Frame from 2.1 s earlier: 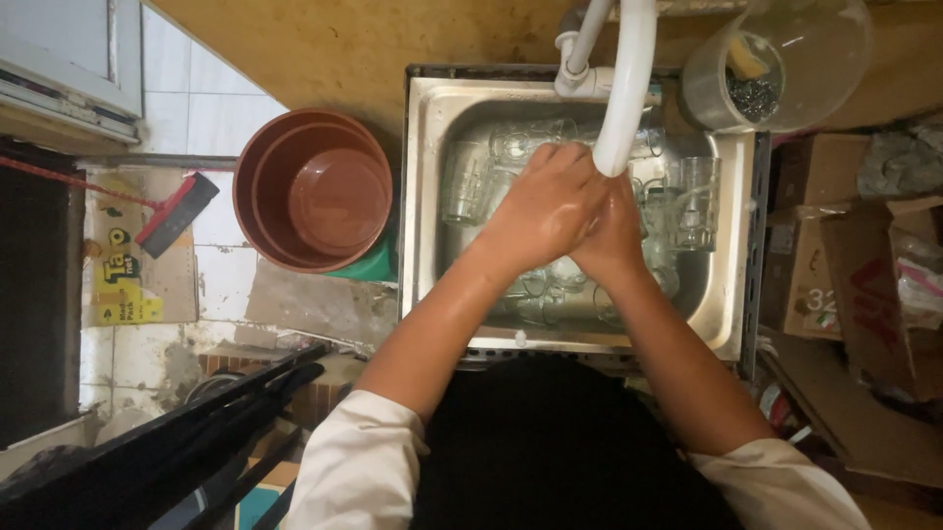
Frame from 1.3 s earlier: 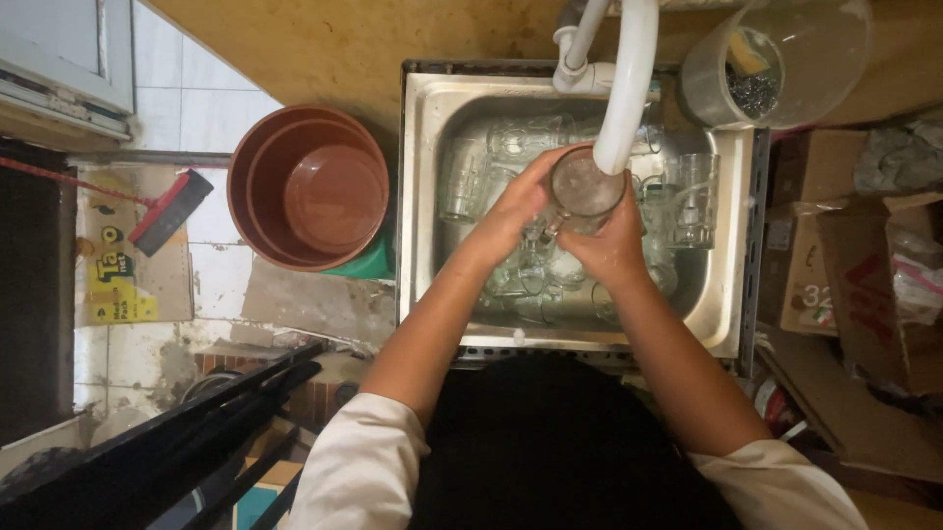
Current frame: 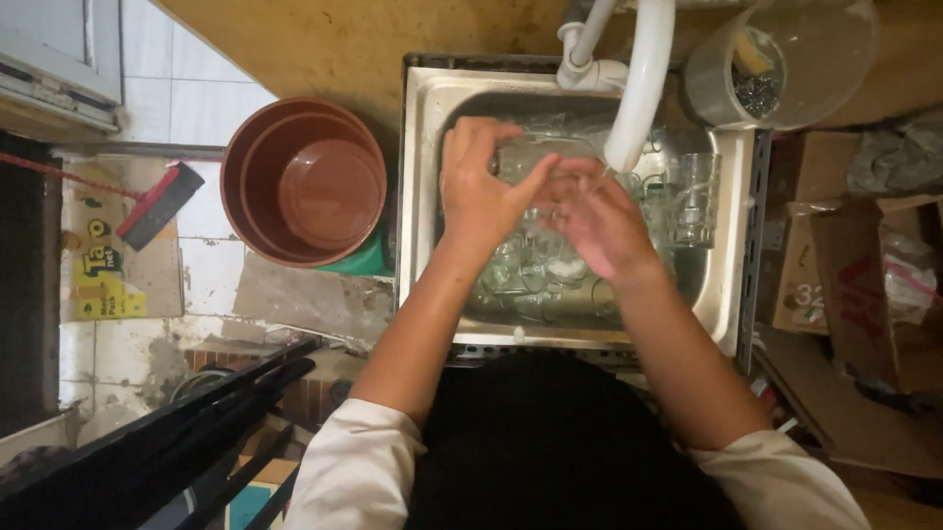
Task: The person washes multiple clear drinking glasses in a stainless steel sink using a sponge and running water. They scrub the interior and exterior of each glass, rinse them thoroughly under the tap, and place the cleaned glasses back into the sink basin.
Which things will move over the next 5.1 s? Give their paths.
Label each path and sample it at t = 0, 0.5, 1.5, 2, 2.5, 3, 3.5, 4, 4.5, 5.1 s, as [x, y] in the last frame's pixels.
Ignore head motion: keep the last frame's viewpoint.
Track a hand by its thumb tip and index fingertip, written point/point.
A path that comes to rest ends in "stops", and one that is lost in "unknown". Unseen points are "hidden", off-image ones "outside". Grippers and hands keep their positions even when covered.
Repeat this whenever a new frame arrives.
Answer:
clear glass mug with handle: [542, 169] [572, 194] [572, 187] [558, 192] [557, 194] [556, 202] [561, 203] [562, 207] [559, 212] [572, 200]
left hand: [557, 158]/[520, 136] [624, 229]/[598, 150] [529, 165]/[547, 176] [510, 163]/[559, 178] [523, 203]/[541, 179] [532, 250]/[530, 198] [523, 245]/[530, 206] [520, 244]/[532, 209] [523, 241]/[529, 212] [544, 171]/[574, 151]
right hand: [581, 179]/[557, 165] [592, 180]/[572, 176] [539, 225]/[593, 158] [537, 248]/[577, 155] [543, 238]/[579, 161] [543, 245]/[571, 169] [548, 250]/[571, 174] [549, 253]/[566, 176] [554, 249]/[564, 181] [560, 241]/[584, 172]

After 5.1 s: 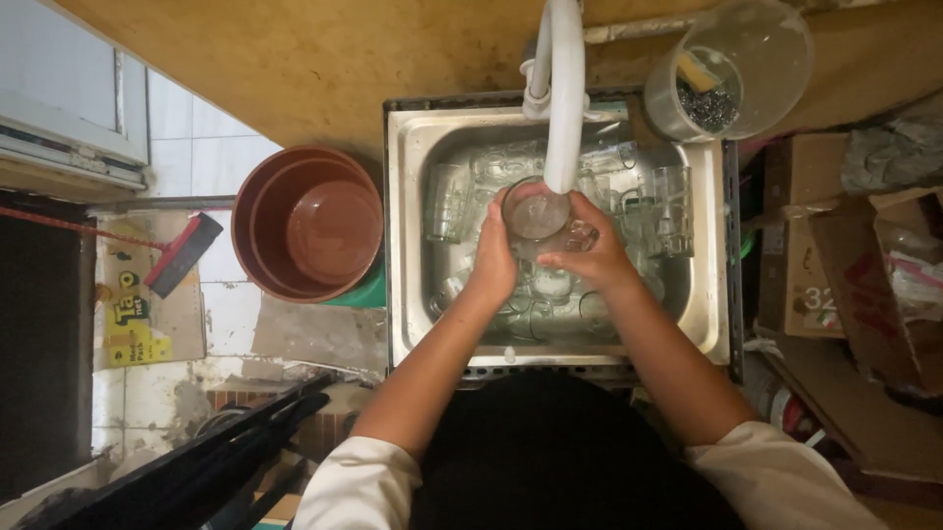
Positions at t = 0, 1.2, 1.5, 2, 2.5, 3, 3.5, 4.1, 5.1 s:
clear glass mug with handle: [539, 219] [567, 219] [559, 225] [548, 211] [542, 228] [550, 230] [547, 227] [536, 215] [552, 199]
left hand: [502, 195]/[534, 174] [536, 171]/[552, 172] [543, 216]/[554, 222] [551, 216]/[535, 150] [497, 176]/[535, 187] [513, 179]/[512, 215] [503, 172]/[504, 213] [508, 170]/[527, 188] [515, 200]/[536, 194]
right hand: [536, 258]/[554, 192] [585, 239]/[573, 191] [590, 258]/[566, 201] [540, 251]/[560, 195] [540, 244]/[566, 196] [566, 220]/[567, 203] [564, 216]/[576, 196] [519, 248]/[551, 198] [527, 199]/[577, 160]

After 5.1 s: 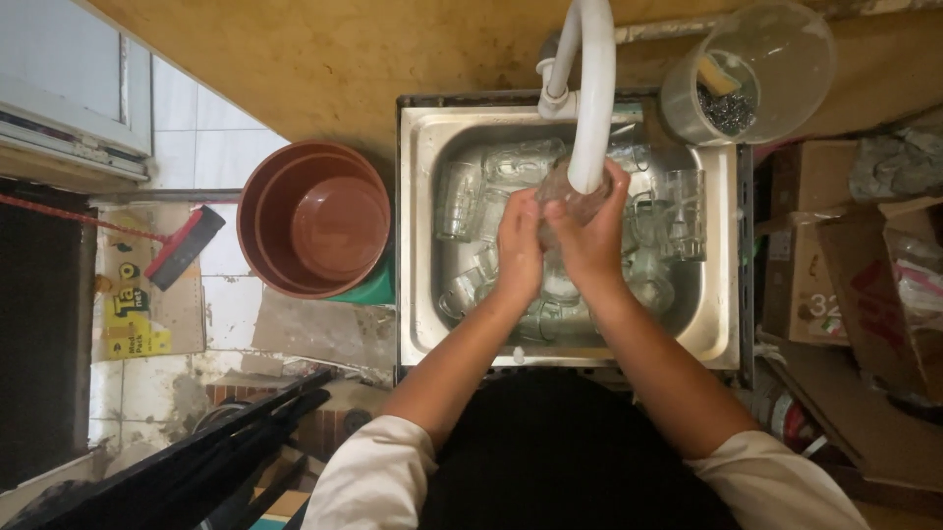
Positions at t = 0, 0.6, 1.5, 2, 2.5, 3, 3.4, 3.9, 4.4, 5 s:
clear glass mug with handle: [567, 200] [551, 208] [547, 221] [550, 212] [564, 213] [570, 222] [567, 229] [557, 220] [561, 220] [570, 214]
left hand: [530, 200]/[549, 195] [562, 243]/[547, 183] [563, 229]/[537, 185] [541, 199]/[531, 195] [539, 193]/[543, 199] [540, 193]/[530, 183] [556, 230]/[552, 192] [536, 194]/[526, 187] [540, 196]/[534, 186] [566, 220]/[537, 172]
right hand: [543, 200]/[593, 161] [554, 223]/[575, 162] [597, 195]/[582, 208] [586, 208]/[588, 202] [591, 216]/[602, 196] [567, 263]/[590, 199] [615, 217]/[603, 207] [566, 246]/[590, 205] [578, 237]/[601, 202] [600, 221]/[613, 201]

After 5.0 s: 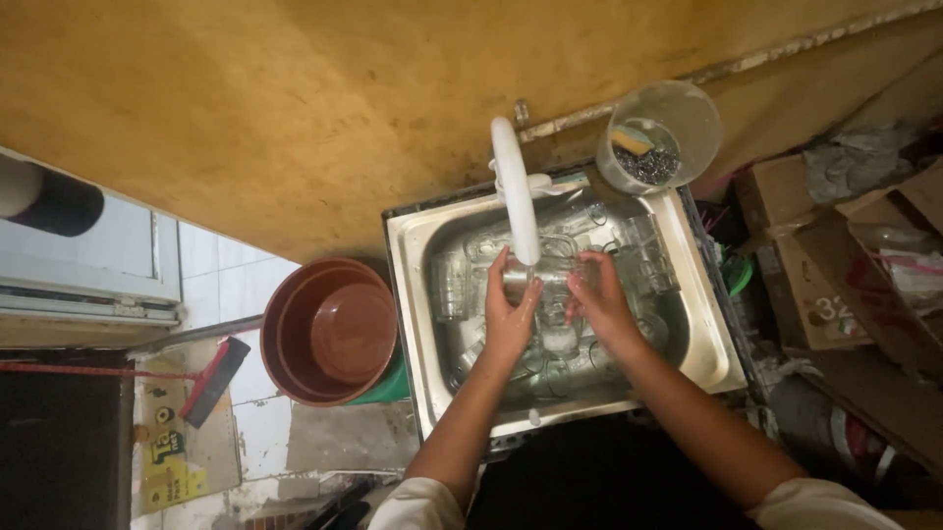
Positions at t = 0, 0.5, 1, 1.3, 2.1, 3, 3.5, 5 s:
clear glass mug with handle: [545, 275] [550, 277] [553, 280] [546, 280] [527, 292] [532, 289] [520, 278] [542, 280]
left hand: [541, 282]/[507, 248] [542, 283]/[506, 248] [545, 285]/[508, 247] [516, 264]/[509, 256] [483, 261]/[503, 252] [503, 268]/[518, 275] [486, 259]/[504, 261] [554, 293]/[523, 240]
right hand: [573, 276]/[582, 256] [572, 282]/[582, 260] [574, 276]/[584, 254] [544, 309]/[574, 257] [531, 318]/[542, 275] [517, 316]/[536, 267] [520, 271]/[514, 241] [538, 332]/[561, 254]

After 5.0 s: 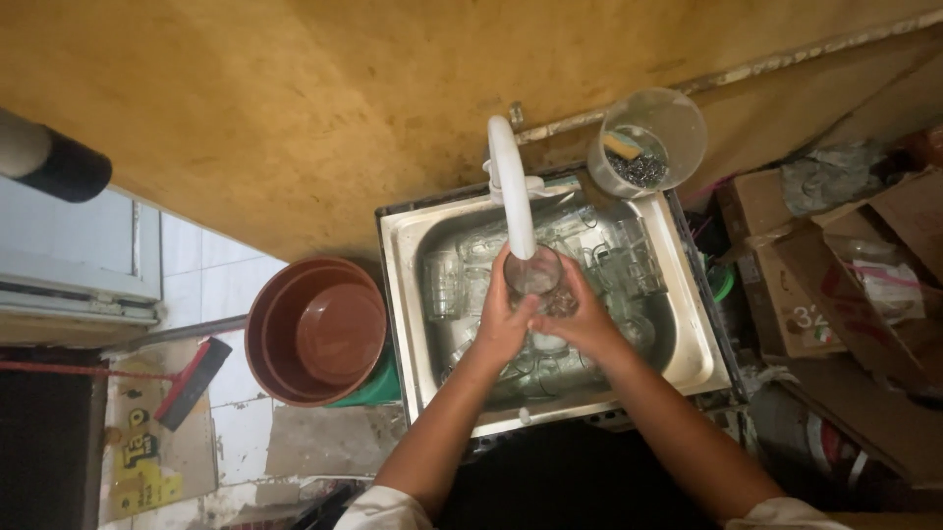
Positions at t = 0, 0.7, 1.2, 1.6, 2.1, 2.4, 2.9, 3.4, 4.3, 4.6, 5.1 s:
left hand: [548, 289]/[517, 238] [548, 304]/[513, 258] [545, 302]/[515, 263] [543, 307]/[513, 268] [545, 306]/[516, 265] [560, 309]/[526, 237] [521, 249]/[506, 253] [512, 273]/[488, 258] [496, 281]/[490, 263] [518, 302]/[491, 256] [492, 275]/[499, 268]
right hand: [530, 329]/[553, 254] [527, 301]/[543, 251] [532, 306]/[545, 252] [527, 312]/[540, 255] [529, 310]/[544, 254] [544, 305]/[552, 247] [541, 286]/[553, 253] [540, 287]/[561, 246] [523, 304]/[550, 260] [527, 302]/[557, 254] [504, 306]/[540, 250]

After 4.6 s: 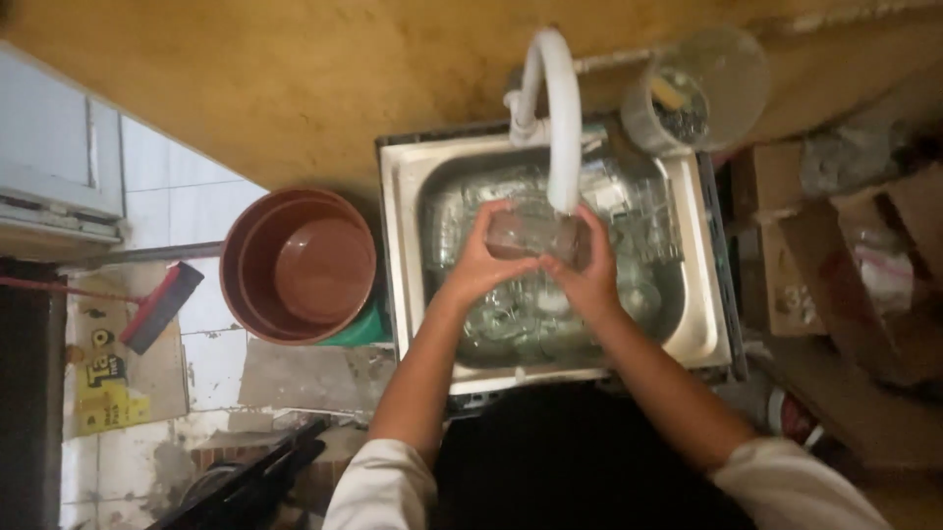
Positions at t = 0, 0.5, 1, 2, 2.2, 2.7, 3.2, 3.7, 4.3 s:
clear glass mug with handle: [533, 236] [541, 236] [540, 236] [526, 240] [530, 238] [529, 242] [543, 246] [547, 242] [573, 245]
left hand: [532, 258]/[506, 203] [507, 224]/[512, 217] [513, 223]/[525, 223] [551, 263]/[510, 190] [551, 256]/[510, 194] [560, 264]/[530, 196] [576, 279]/[548, 207] [586, 270]/[552, 200] [567, 244]/[544, 177]
right hand: [540, 258]/[579, 209] [519, 261]/[565, 202] [519, 253]/[563, 183] [578, 211]/[537, 231] [588, 206]/[544, 228] [571, 223]/[559, 233] [590, 228]/[545, 247] [596, 236]/[576, 233] [616, 232]/[613, 222]

